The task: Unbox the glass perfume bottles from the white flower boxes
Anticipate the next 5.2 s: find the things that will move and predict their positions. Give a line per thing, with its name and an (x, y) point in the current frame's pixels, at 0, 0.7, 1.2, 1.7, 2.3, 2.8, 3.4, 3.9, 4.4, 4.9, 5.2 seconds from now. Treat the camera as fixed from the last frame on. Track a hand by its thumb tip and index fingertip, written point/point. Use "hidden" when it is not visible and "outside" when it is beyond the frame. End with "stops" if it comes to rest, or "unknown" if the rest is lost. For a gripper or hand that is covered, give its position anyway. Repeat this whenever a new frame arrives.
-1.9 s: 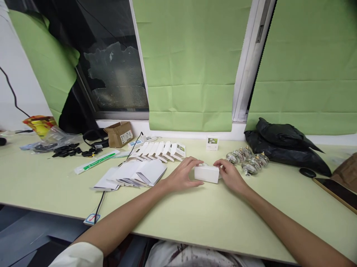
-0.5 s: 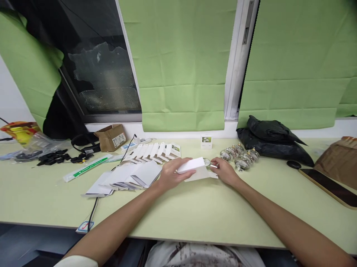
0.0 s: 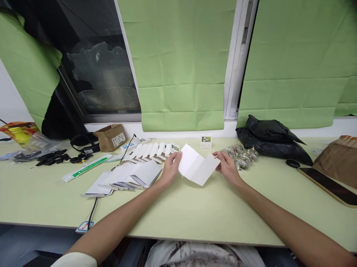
plain white inner box: (197, 166) (197, 174) (201, 169) (195, 169) (154, 174) (158, 174) stops
round glass perfume bottle: hidden hidden hidden hidden (204, 163) (204, 162) (208, 174) (202, 177) (201, 177) (201, 174) (200, 173)
clear perfume bottle cap: hidden hidden hidden hidden (215, 167) (214, 167) (205, 161) (204, 166) (205, 163) (212, 167) hidden
left hand: (181, 153)/(183, 160) (196, 167)/(204, 175) (194, 164)/(200, 167) (192, 166)/(193, 165) (149, 169)/(148, 160) (163, 169)/(171, 157) (205, 181)/(200, 160) (206, 181)/(201, 177) (207, 182)/(202, 177) (205, 179)/(201, 174) (204, 176)/(201, 172)
right hand: (218, 152)/(213, 156) (206, 169)/(202, 173) (206, 163)/(204, 164) (203, 168)/(207, 161) (214, 170)/(213, 163) (215, 167)/(214, 167) (209, 163)/(202, 161) (203, 169)/(202, 170) (207, 164)/(203, 161) (213, 169)/(210, 167) (213, 166)/(208, 159)

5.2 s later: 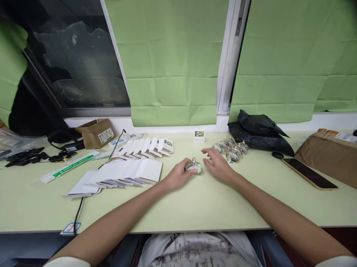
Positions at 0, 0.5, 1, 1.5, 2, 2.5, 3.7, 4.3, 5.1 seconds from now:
round glass perfume bottle: (194, 168) (191, 174) (193, 176) (191, 171) (184, 164) (189, 164) (189, 163) (190, 159) (204, 152)
small silver spray nozzle: (194, 159) (197, 165) (200, 168) hidden hidden hidden (201, 171) stops
left hand: (197, 170)/(195, 166) (195, 168)/(194, 172) (196, 170)/(197, 173) (194, 165)/(193, 174) (188, 159)/(187, 164) (190, 162)/(188, 160) (189, 164)/(184, 160) (185, 162)/(186, 156) (183, 163)/(185, 155)
right hand: (206, 160)/(201, 153) (201, 167)/(193, 165) (201, 170)/(200, 171) (202, 168)/(200, 168) (209, 160)/(208, 162) (200, 172)/(200, 173) (199, 166)/(200, 166) (197, 164)/(189, 158) (208, 155)/(202, 151)

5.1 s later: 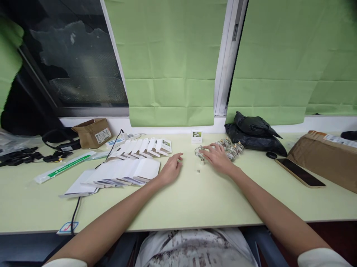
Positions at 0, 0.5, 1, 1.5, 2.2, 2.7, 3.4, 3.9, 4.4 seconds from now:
round glass perfume bottle: (201, 152) (209, 152) (212, 152) stops
clear perfume bottle cap: (202, 162) (202, 162) (202, 162) (203, 160) (208, 156) hidden hidden hidden hidden
small silver spray nozzle: (199, 171) (199, 171) (199, 171) (199, 171) (199, 171) (199, 171) (207, 164) (206, 156) hidden
right hand: (205, 155)/(200, 152) (220, 153)/(208, 151) (222, 154)/(212, 152) (204, 161)/(203, 162) (210, 159)/(206, 153) (204, 163)/(201, 165) (208, 163)/(214, 167) (208, 157)/(209, 158) (197, 131)/(196, 127)

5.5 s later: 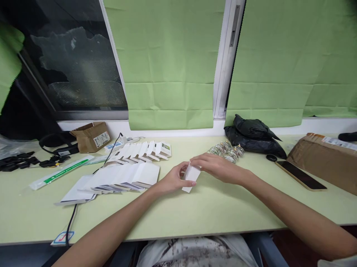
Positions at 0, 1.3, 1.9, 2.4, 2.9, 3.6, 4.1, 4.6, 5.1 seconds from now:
white flower-printed box: (191, 177) (189, 164) (185, 160) (188, 164) (189, 166) stops
left hand: (195, 185)/(195, 165) (192, 175)/(187, 156) (187, 170)/(182, 154) (188, 171)/(186, 155) (190, 174)/(189, 157) (188, 174)/(188, 158) (190, 175)/(189, 158) stops
right hand: (203, 167)/(190, 165) (202, 163)/(195, 158) (198, 166)/(198, 170) (195, 166)/(197, 166) (199, 166)/(200, 166) (199, 166)/(195, 165) (197, 168)/(193, 163) (199, 167)/(195, 164) (199, 165)/(201, 159)

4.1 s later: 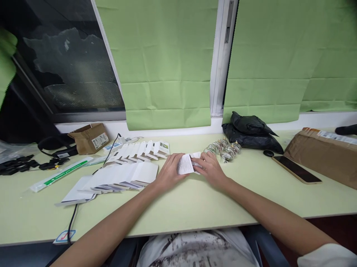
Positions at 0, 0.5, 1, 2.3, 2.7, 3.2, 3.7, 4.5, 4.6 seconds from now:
white flower-printed box: (186, 164) (188, 164) (187, 165) (172, 152) (178, 155) stops
plain white inner box: hidden hidden (198, 163) (202, 168) (196, 175) stops
left hand: (188, 173)/(187, 156) (189, 176)/(187, 156) (188, 173)/(187, 156) (173, 149)/(179, 150) (182, 164)/(185, 153) (184, 166)/(186, 155) (184, 164)/(186, 155) (183, 162)/(185, 152) (182, 160)/(184, 151)
right hand: (195, 166)/(191, 161) (197, 165)/(193, 162) (197, 163)/(199, 157) (209, 155)/(210, 158) (194, 163)/(193, 167) (196, 163)/(195, 166) (198, 165)/(198, 166) (199, 165)/(196, 167) (198, 166)/(194, 163)

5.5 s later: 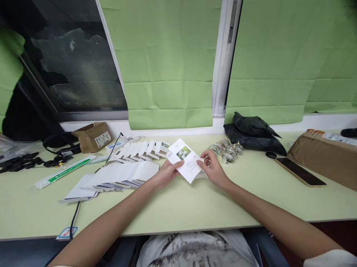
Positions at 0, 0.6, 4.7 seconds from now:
white flower-printed box: (185, 159) (189, 163) (167, 149)
left hand: (185, 161)/(187, 155) (186, 160)/(182, 172) (191, 178)/(195, 165)
right hand: (198, 161)/(200, 158) (199, 161)/(201, 167) (230, 218)/(234, 218)

